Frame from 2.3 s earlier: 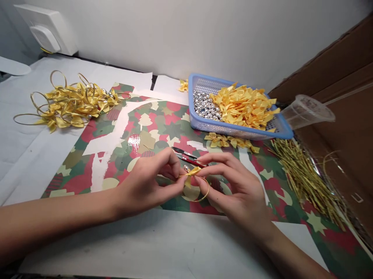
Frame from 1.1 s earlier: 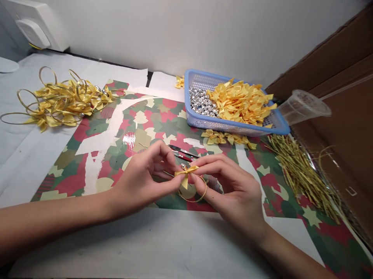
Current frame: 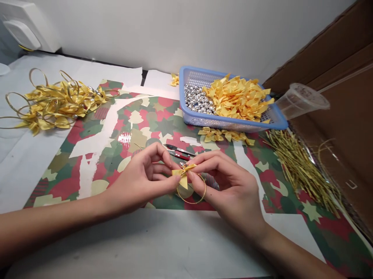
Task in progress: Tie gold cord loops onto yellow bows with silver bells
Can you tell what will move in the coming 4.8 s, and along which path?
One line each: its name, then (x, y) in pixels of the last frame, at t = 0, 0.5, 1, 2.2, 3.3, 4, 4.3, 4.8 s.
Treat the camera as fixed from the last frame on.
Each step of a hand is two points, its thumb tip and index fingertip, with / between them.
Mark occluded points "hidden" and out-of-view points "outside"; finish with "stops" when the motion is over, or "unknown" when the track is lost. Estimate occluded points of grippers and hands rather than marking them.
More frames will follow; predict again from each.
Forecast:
yellow bow with gold cord loop and silver bell: (184, 173) (184, 173) (184, 173) (175, 154) (180, 161) (179, 159) stops
left hand: (184, 176)/(169, 168) (186, 173)/(176, 171) (187, 177)/(174, 169) (175, 157)/(149, 153) (176, 164)/(146, 160) (176, 161)/(144, 161) (176, 158)/(142, 159) (175, 157)/(142, 159)
right hand: (189, 175)/(192, 180) (189, 174)/(193, 179) (189, 176)/(192, 182) (180, 176)/(182, 185) (193, 162)/(190, 167) (195, 165)/(190, 170) (195, 170)/(190, 178) (197, 170)/(186, 176)

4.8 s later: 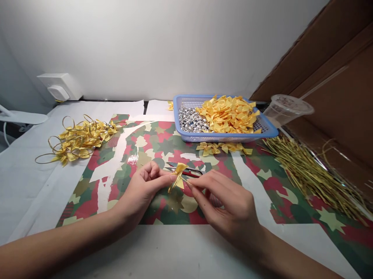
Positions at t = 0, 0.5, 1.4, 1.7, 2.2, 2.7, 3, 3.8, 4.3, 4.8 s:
yellow bow with gold cord loop and silver bell: (178, 174) (179, 175) (178, 173) (179, 173) (180, 174) (183, 178) (184, 180) (186, 183) (184, 179) (182, 175)
left hand: (177, 174)/(150, 178) (179, 174)/(153, 178) (180, 175)/(155, 176) (179, 174)/(154, 176) (179, 176)/(154, 178) (184, 180)/(158, 178) (185, 182)/(160, 178) (188, 185)/(163, 180) (184, 182)/(158, 177) (183, 178)/(157, 178)
right hand: (197, 184)/(187, 191) (197, 185)/(186, 192) (199, 185)/(191, 192) (199, 184)/(191, 191) (201, 183)/(191, 190) (205, 183)/(194, 188) (207, 183)/(194, 189) (210, 182)/(197, 194) (202, 183)/(195, 190) (197, 185)/(191, 192)

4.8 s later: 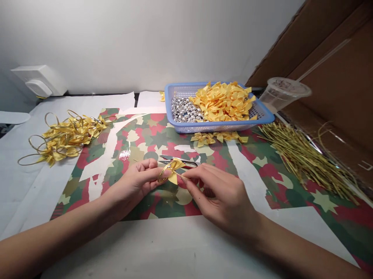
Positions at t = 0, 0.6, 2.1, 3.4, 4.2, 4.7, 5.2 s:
yellow bow with gold cord loop and silver bell: (173, 169) (172, 170) (170, 169) (171, 170) (174, 187) (174, 192) (172, 196)
left hand: (174, 172)/(147, 174) (171, 172)/(146, 174) (168, 170)/(154, 171) (172, 173)/(153, 175) (173, 189)/(149, 179) (169, 195)/(152, 182) (168, 195)/(153, 183)
right hand: (189, 178)/(183, 186) (187, 182)/(184, 190) (180, 176)/(180, 185) (180, 178)/(180, 185) (189, 197)/(190, 206) (188, 191)/(194, 204) (178, 190)/(175, 194)

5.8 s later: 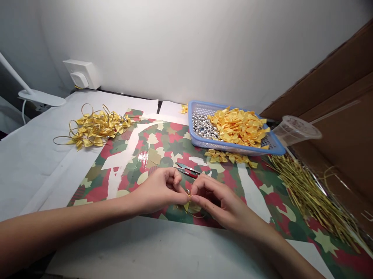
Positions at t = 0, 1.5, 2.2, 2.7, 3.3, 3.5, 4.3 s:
yellow bow with gold cord loop and silver bell: (189, 201) (190, 202) (191, 202) (190, 202) (190, 196) (190, 191) (187, 178)
left hand: (186, 201)/(174, 186) (182, 202)/(174, 185) (182, 203)/(174, 188) (184, 202)/(174, 187) (183, 198)/(172, 185) (185, 194)/(168, 182) (184, 178)/(161, 175)
right hand: (192, 193)/(195, 203) (200, 184)/(198, 191) (210, 183)/(208, 188) (207, 192)/(203, 199) (198, 202)/(194, 209) (205, 192)/(195, 190) (188, 194)/(190, 198)

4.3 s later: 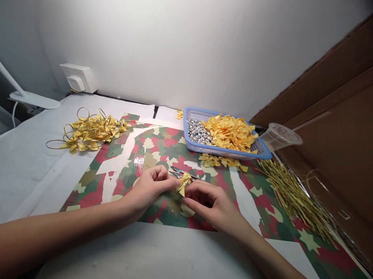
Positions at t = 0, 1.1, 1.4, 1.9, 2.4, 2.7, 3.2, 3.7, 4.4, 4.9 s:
left hand: (180, 182)/(158, 180) (188, 182)/(184, 183) (188, 182)/(186, 180) (188, 178)/(174, 178) (181, 181)/(172, 184) (183, 183)/(176, 186) (182, 188)/(179, 190) (190, 188)/(187, 190) (187, 182)/(168, 176) (189, 178)/(161, 174)
right hand: (184, 198)/(185, 202) (203, 194)/(197, 195) (197, 192)/(199, 192) (198, 188)/(202, 192) (193, 189)/(192, 185) (192, 187)/(190, 187) (191, 186)/(190, 188) (190, 189)/(191, 190) (190, 190)/(193, 183) (193, 187)/(190, 193)

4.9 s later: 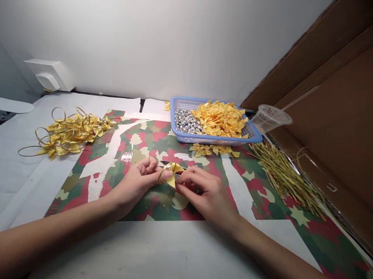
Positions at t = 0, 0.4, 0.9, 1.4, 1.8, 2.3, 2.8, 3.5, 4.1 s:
right hand: (181, 182)/(178, 189) (192, 191)/(180, 187) (179, 187)/(172, 185) (175, 182)/(171, 185) (171, 185)/(177, 183) (180, 178)/(178, 179) (183, 178)/(178, 179) stops

